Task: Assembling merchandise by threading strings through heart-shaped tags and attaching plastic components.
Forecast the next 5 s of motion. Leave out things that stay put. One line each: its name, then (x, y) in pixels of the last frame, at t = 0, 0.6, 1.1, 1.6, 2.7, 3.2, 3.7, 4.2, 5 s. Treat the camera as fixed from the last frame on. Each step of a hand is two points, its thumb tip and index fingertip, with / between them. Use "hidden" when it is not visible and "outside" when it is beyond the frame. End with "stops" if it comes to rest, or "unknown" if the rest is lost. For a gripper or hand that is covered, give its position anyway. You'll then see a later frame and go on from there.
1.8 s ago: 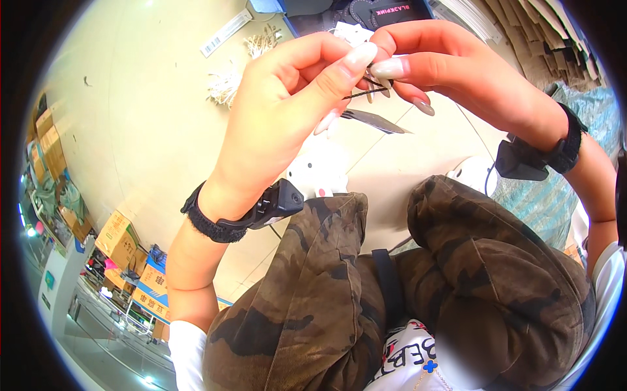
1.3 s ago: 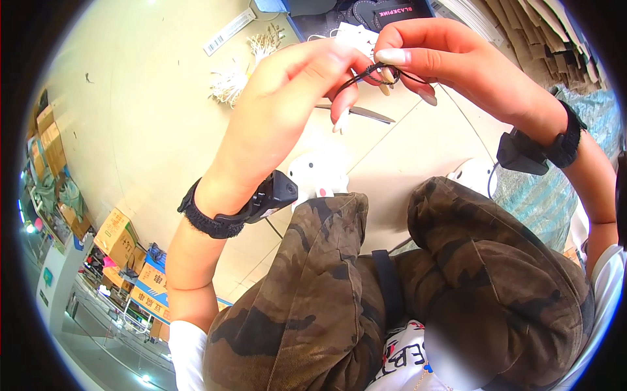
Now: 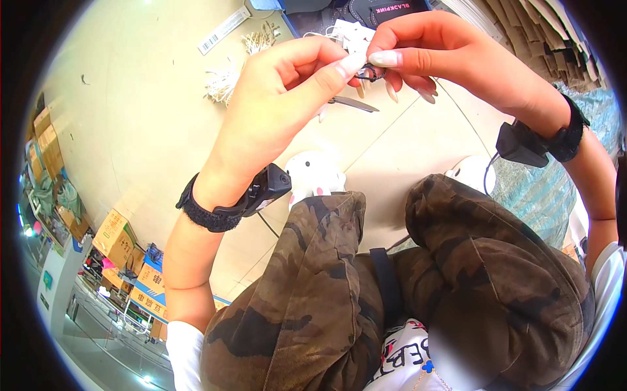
black cord: (369, 72) (379, 90) (378, 78) (376, 80) (377, 84) (374, 74) (362, 66) (360, 62) (376, 75)
dark heart-shaped tag: (351, 103) (356, 108) (361, 109) (361, 110) (359, 114) (356, 108) (354, 105) stops
left hand: (351, 69)/(356, 73) (367, 79)/(367, 86) (361, 66)/(366, 77) (361, 69)/(365, 79) (366, 75)/(370, 84) (349, 54)/(364, 71) (343, 58)/(351, 74) (337, 55)/(345, 71) (357, 71)/(356, 83)
right hand: (381, 60)/(376, 74) (383, 92)/(377, 91) (395, 59)/(371, 75) (389, 78)/(378, 86) (388, 95)/(379, 88) (383, 47)/(389, 73) (397, 63)/(380, 58) (384, 85)/(375, 82) (378, 99)/(376, 109)

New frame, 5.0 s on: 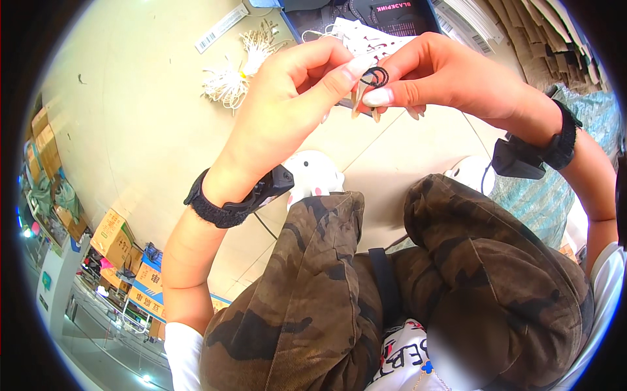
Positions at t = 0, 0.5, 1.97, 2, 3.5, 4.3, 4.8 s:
black cord: (375, 76) (376, 87) (361, 57) (365, 63) (386, 84) (337, 53) (352, 49)
dark heart-shaped tag: (351, 105) hidden (340, 101) (340, 101) hidden (305, 87) (339, 111)
left hand: (357, 72)/(355, 84) (362, 83)/(356, 93) (337, 58)/(338, 76) (337, 59)/(339, 77) (351, 88)/(352, 96) (287, 27)/(333, 24) (331, 49)/(347, 81)
right hand: (378, 100)/(375, 111) (377, 107)/(382, 91) (392, 12)/(381, 25) (387, 16)/(370, 22) (347, 70)/(349, 75) (369, 68)/(380, 60) (392, 20)/(392, 42)

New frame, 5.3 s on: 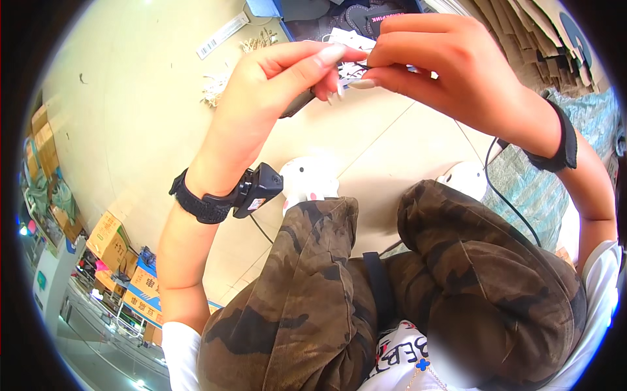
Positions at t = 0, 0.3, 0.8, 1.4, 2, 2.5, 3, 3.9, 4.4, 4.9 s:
black cord: (357, 66) (354, 78) (351, 65) (358, 77) (352, 91) (350, 78) (359, 95) (356, 89) (353, 77) (346, 87)
dark heart-shaped tag: (298, 103) (330, 98) hidden hidden (348, 103) (330, 110) (358, 121) (328, 91) (328, 92) (316, 104)
left hand: (328, 52)/(356, 53) (339, 61)/(368, 68) (336, 65)/(348, 75) (348, 86)/(353, 102) (344, 78)/(350, 85) (337, 73)/(345, 77) (360, 84)/(360, 90) (328, 82)/(338, 37) (325, 77)/(335, 35) (320, 82)/(335, 86)
right hand: (379, 71)/(381, 63) (362, 65)/(376, 56) (369, 60)/(368, 63) (380, 93)/(381, 83) (378, 93)/(382, 88) (371, 97)/(369, 93) (363, 105)/(362, 110) (410, 88)/(413, 83) (353, 83)/(363, 106) (371, 75)/(397, 109)

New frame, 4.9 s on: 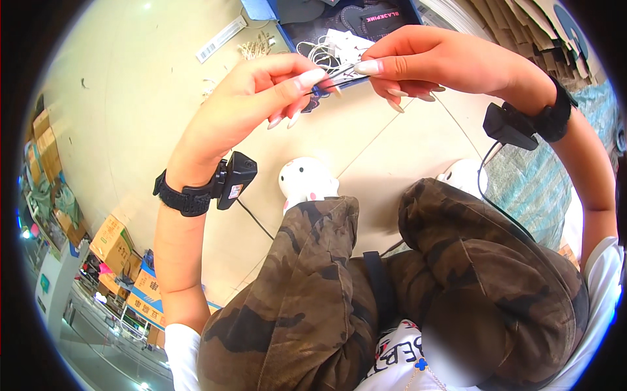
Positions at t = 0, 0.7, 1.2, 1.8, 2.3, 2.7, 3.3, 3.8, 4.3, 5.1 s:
black cord: (339, 84) (353, 77) (345, 79) (339, 67) (344, 79) (346, 59) (354, 81) (359, 55) (357, 66) (358, 53)
dark heart-shaped tag: (311, 102) (289, 103) hidden hidden hidden hidden hidden hidden hidden hidden
left hand: (313, 80)/(329, 83) (319, 64)/(341, 65) (345, 97)/(352, 81) (325, 67)/(340, 72) (335, 77)/(343, 87) (332, 55)/(341, 64) (343, 73)/(350, 83) (334, 45)/(353, 53) (346, 64)/(356, 70) (345, 44)/(356, 48)
right hand: (363, 71)/(391, 104) (359, 98)/(375, 90) (354, 72)/(356, 53) (368, 68)/(358, 78) (364, 91)/(360, 85) (360, 74)/(356, 67) (378, 92)/(375, 84) (371, 80)/(362, 79) (374, 79)/(373, 82) (380, 76)/(387, 67)

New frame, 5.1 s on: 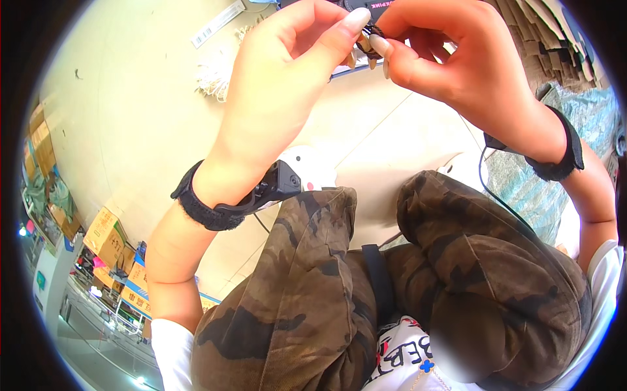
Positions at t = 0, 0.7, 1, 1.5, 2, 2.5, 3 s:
black cord: (371, 35) (352, 53) (363, 63) (366, 70) (369, 76) stops
left hand: (357, 25)/(367, 31) (335, 40)/(339, 46) (358, 47)/(363, 46) (348, 59)/(350, 58) (356, 65)/(355, 61) (357, 65)/(353, 63) (359, 62)/(357, 67)
right hand: (396, 59)/(402, 51) (393, 40)/(379, 28) (384, 58)/(378, 52) (410, 60)/(390, 48) (403, 75)/(394, 65) (401, 83)/(394, 71) (407, 70)/(398, 58)

